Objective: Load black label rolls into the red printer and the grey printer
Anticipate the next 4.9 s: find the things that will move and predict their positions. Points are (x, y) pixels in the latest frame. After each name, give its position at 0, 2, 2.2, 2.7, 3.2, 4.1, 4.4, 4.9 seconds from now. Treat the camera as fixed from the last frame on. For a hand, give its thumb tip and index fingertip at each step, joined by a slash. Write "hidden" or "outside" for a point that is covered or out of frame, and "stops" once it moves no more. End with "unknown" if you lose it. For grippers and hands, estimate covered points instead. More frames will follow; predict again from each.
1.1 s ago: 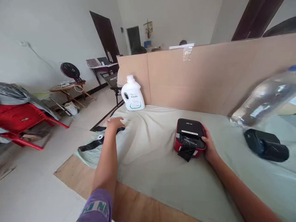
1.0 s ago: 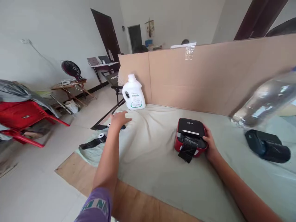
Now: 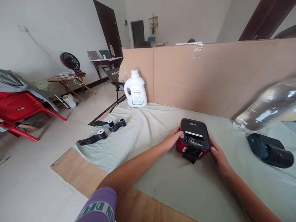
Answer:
red printer with black lid: (194, 139) (140, 111) stops
small dark grey printer: (269, 150) hidden (263, 150) (189, 136) (190, 139) (191, 137) stops
left hand: (183, 131)/(186, 129) (178, 144)/(180, 137) (177, 146)/(179, 139) (176, 147)/(179, 139) (176, 142)/(178, 134) (178, 132)/(184, 127) stops

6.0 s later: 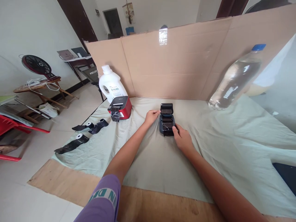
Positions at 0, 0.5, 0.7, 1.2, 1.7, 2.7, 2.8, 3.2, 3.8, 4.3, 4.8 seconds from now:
black label roll: (103, 123) (103, 123) (103, 123) (103, 123) (103, 123) (165, 117) (167, 117) (166, 117) (165, 119) hidden hidden
black label roll: (167, 121) (167, 121) (168, 118) (145, 114) (86, 144) stops
left hand: (160, 111)/(159, 115) (165, 120)/(167, 118) (166, 122)/(167, 119) (146, 118)/(143, 113) (93, 145)/(87, 144) (162, 119)/(162, 115) (166, 118)/(166, 114) (168, 128)/(169, 123) (167, 131)/(173, 126) (167, 128)/(172, 125) (158, 128)/(161, 124)
right hand: (174, 127)/(173, 124) (174, 127)/(174, 124) (175, 126)/(174, 124) (180, 124)/(175, 126) (179, 125)/(175, 125) (167, 119)/(162, 114) (168, 120)/(162, 117) (169, 116)/(165, 114) (169, 115)/(173, 107) (172, 110)/(170, 109) (170, 118)/(169, 111)

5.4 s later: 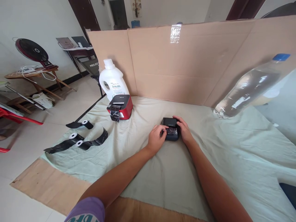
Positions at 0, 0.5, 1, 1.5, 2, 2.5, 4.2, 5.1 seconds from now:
small dark grey printer: (171, 129) (170, 129) (170, 129) (171, 129) (171, 129) (170, 129) (235, 132) (241, 134)
left hand: (164, 131)/(165, 133) (165, 131)/(167, 132) (165, 130)/(165, 127) (165, 130)/(166, 126) (163, 129)/(165, 123) (166, 130)/(163, 120) (225, 145)/(218, 125) (113, 104)/(116, 103)
right hand: (177, 123)/(173, 117) (178, 124)/(173, 117) (177, 124)/(173, 117) (176, 125)/(174, 117) (176, 125)/(176, 117) (177, 124)/(175, 118) (262, 133)/(256, 127) unknown

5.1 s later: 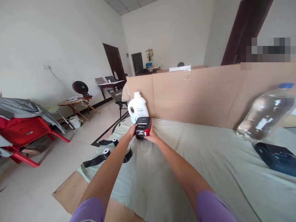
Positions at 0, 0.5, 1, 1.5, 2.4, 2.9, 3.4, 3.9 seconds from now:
red printer with black lid: (143, 127) (177, 135) (194, 148) stops
left hand: (137, 125)/(139, 124) (174, 140)/(170, 129) (186, 151)/(181, 137) (186, 152)/(179, 139) (184, 154)/(184, 145) (182, 150)/(184, 150) (181, 145)/(182, 151) (181, 148)/(185, 150)

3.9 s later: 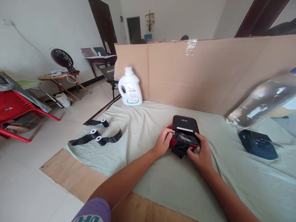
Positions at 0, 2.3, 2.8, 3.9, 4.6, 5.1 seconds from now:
red printer with black lid: (185, 134) hidden (183, 129) stops
black label roll: (100, 141) (100, 141) (100, 141) (100, 141) (100, 141) (102, 132)
black label roll: hidden (130, 106) (128, 112) (127, 116) (122, 120) (125, 121)
right hand: (188, 146)/(194, 133) (129, 101)/(129, 104) (125, 110)/(126, 109) (125, 118)/(124, 114) (119, 119)/(120, 111) (102, 136)/(102, 134)

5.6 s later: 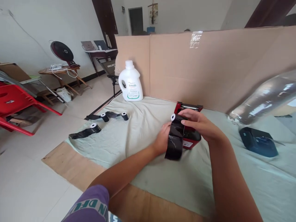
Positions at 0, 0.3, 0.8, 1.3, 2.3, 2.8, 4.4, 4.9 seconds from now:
red printer with black lid: (186, 125) (188, 126) (187, 124) (188, 125) (187, 128) (186, 128) (131, 103) (132, 104)
black label roll: (177, 120) (182, 123) (183, 123) (185, 126) hidden hidden hidden hidden
right hand: (181, 121)/(179, 115) (185, 125)/(180, 121) (188, 125)/(183, 123) (186, 120)/(185, 123) (197, 125)/(195, 117) (197, 127)/(195, 118) unknown

